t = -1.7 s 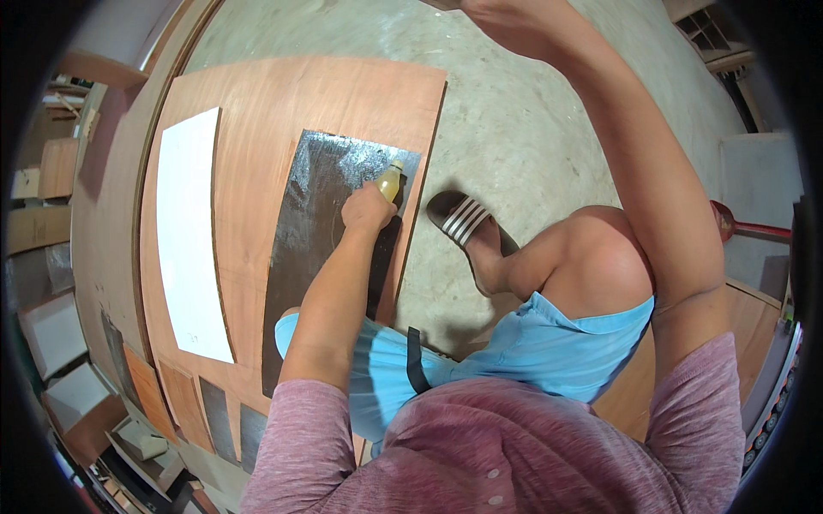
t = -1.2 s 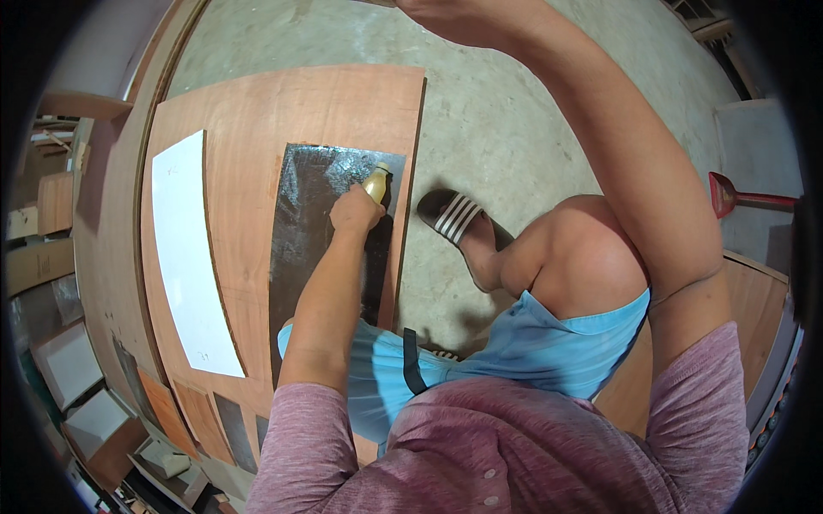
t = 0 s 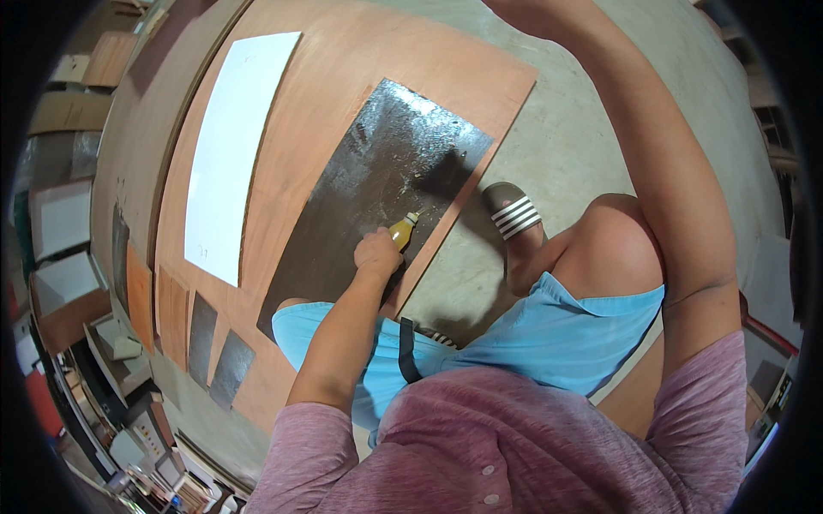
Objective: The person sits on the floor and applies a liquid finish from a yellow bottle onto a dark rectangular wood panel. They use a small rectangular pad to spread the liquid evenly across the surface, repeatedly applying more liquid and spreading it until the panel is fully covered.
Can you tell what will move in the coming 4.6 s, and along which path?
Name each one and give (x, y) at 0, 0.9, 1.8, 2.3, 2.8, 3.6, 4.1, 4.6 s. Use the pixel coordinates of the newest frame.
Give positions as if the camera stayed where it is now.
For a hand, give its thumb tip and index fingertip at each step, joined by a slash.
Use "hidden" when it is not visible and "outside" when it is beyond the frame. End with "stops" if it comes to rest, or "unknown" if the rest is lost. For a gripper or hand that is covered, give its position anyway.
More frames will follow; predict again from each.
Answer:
yellow plastic bottle: (400, 234) (325, 227) (228, 202) (231, 216) (221, 243) stops
small dark rectangular spreader pad: hidden (334, 188) (431, 141) (436, 171) (376, 197) (390, 229) (399, 253) (414, 265)
left hand: (397, 255)/(382, 238) (366, 238)/(348, 214) (263, 189)/(248, 185) (256, 202)/(242, 202) (245, 234)/(240, 233) (201, 232)/(200, 227) (207, 222)/(207, 218) (213, 216)/(215, 213)
right hand: outside (378, 158)/(343, 176) (456, 138)/(433, 140) (445, 187)/(451, 175) (387, 211)/(392, 203) (411, 243)/(392, 236) (413, 271)/(397, 262) (430, 278)/(412, 274)

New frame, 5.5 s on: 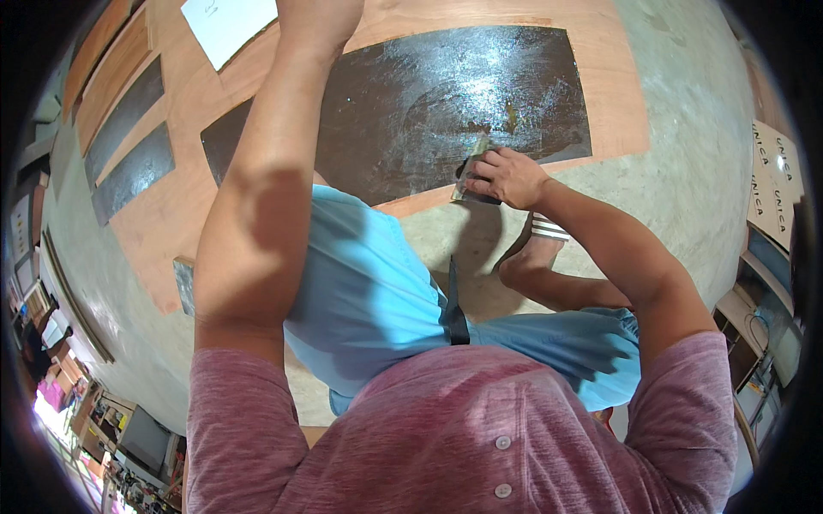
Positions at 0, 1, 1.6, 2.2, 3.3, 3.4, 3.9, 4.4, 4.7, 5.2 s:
small dark rectangular spreader pad: (472, 171) (472, 171) (504, 173) (473, 156) (563, 164) (571, 168) (585, 163) (569, 148) (592, 123) (591, 128)
right hand: (483, 186)/(465, 183) (480, 194)/(465, 182) (515, 183)/(500, 175) (481, 176)/(468, 164) (578, 179)/(561, 163) (585, 180)/(567, 166) (603, 170)/(588, 154) (589, 158)/(573, 142) (603, 133)/(595, 119) (601, 140)/(596, 129)

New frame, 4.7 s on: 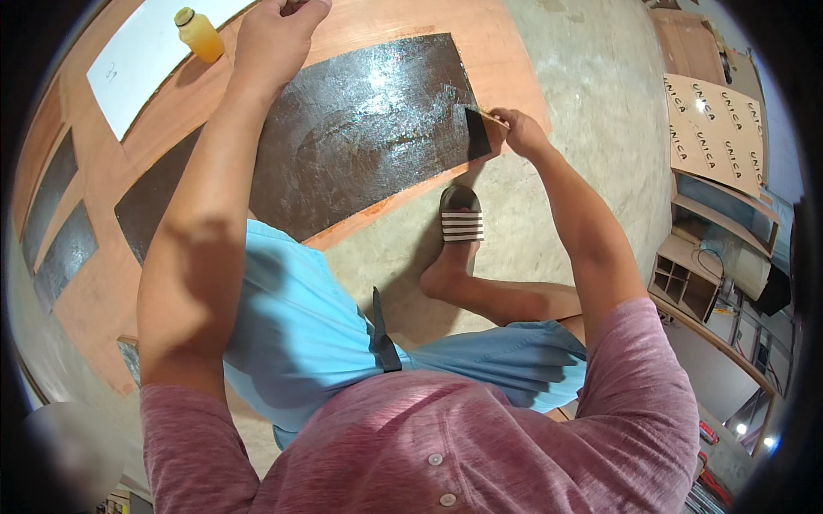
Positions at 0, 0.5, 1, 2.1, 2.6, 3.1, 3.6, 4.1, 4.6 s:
small dark rectangular spreader pad: (489, 118) (489, 123) (484, 126) (325, 75) (318, 93) (295, 94) (288, 90) (319, 109) (328, 163)
right hand: (501, 126)/(491, 114) (500, 133)/(494, 123) (494, 129)/(486, 118) (349, 87)/(328, 75) (329, 102)/(316, 89) (311, 105)/(296, 91) (292, 106)/(283, 93) (333, 115)/(320, 108) (340, 176)/(326, 165)

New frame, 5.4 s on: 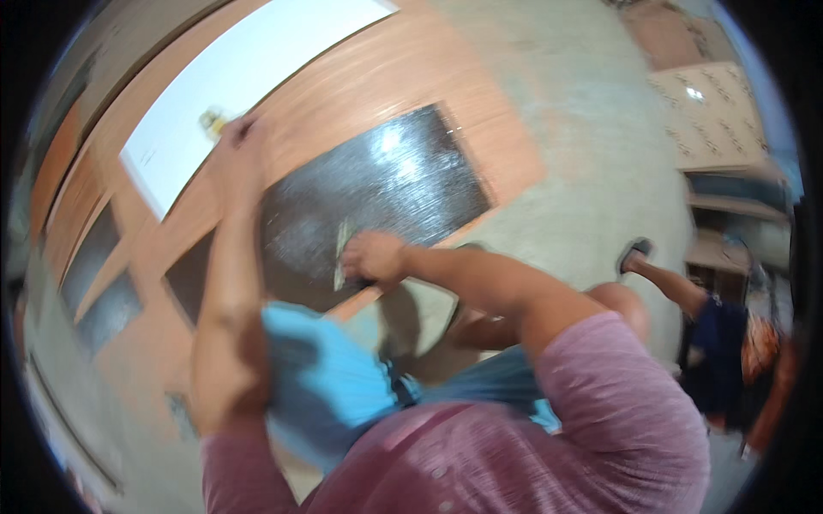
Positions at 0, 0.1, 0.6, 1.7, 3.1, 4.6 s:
small dark rectangular spreader pad: (345, 256) (380, 256) (477, 189) (418, 195) (359, 159) (523, 142)
left hand: (257, 131)/(254, 130) (258, 139)/(258, 135) (262, 123)/(263, 126) (289, 120)/(290, 122) (250, 135)/(250, 137) (335, 139)/(327, 136)
right hand: (361, 285)/(350, 278) (400, 277)/(390, 273) (508, 190)/(484, 186) (427, 206)/(431, 203) (371, 170)/(359, 161) (544, 156)/(534, 127)

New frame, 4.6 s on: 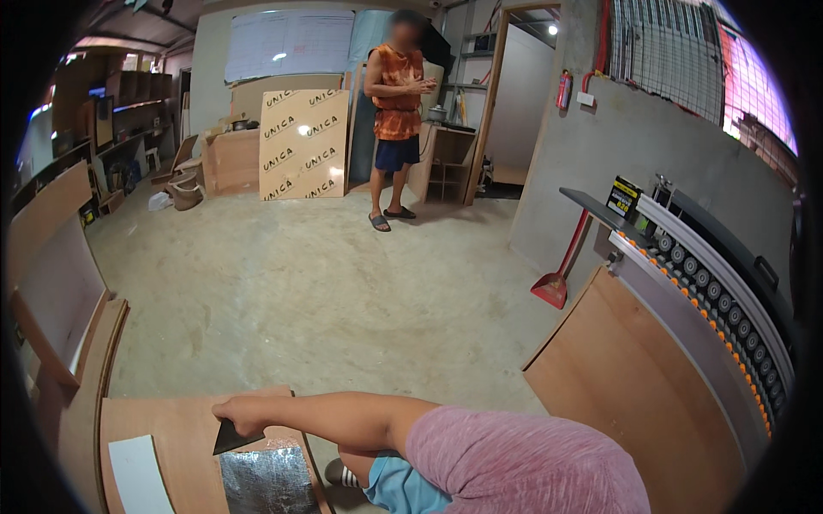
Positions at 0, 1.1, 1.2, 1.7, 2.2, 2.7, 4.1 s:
small dark rectangular spreader pad: (234, 437) (239, 425) (246, 426) (245, 417) (252, 423) (246, 414) (258, 415)
left hand: outside (226, 510)/(223, 510) (226, 507)/(223, 507) (227, 504)/(224, 504) stops
right hand: (244, 427)/(227, 422) (254, 417)/(244, 420) (259, 416)/(251, 418) (259, 412)/(247, 413) (265, 412)/(254, 416) (261, 409)/(248, 410) (274, 406)/(261, 414)

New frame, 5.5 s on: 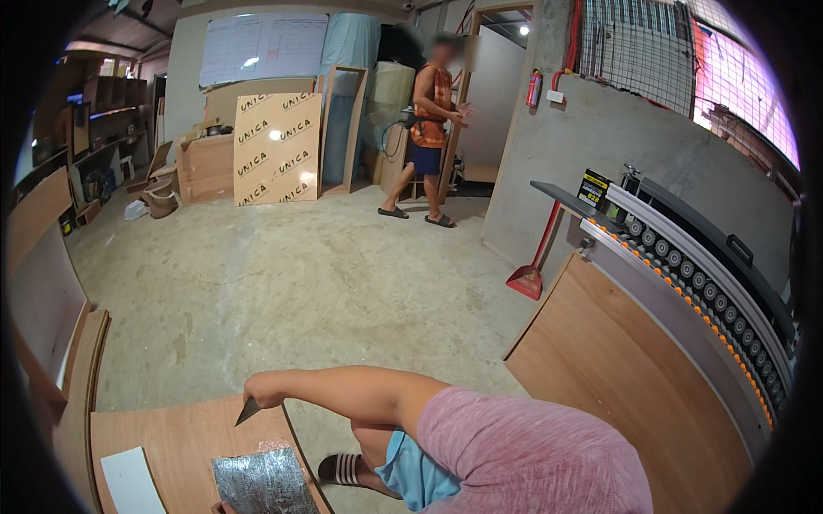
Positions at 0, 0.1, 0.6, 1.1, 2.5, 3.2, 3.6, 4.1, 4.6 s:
small dark rectangular spreader pad: (248, 410) (249, 411) (255, 406) (256, 412) (268, 418) (221, 443) (210, 469) (213, 491) (233, 491)
left hand: (223, 502)/(221, 505) (224, 503)/(222, 506) (223, 501)/(220, 503) (222, 502)/(219, 504) (237, 505)/(234, 507) outside outside (225, 442)/(190, 452) (285, 453)/(224, 457)
right hand: (264, 401)/(252, 409) (265, 402)/(253, 409) (269, 399)/(260, 404) (268, 405)/(262, 409) (273, 410)/(264, 409) (227, 433)/(217, 434) (220, 467)/(203, 464) (208, 469)/(203, 468) (231, 463)/(229, 460)

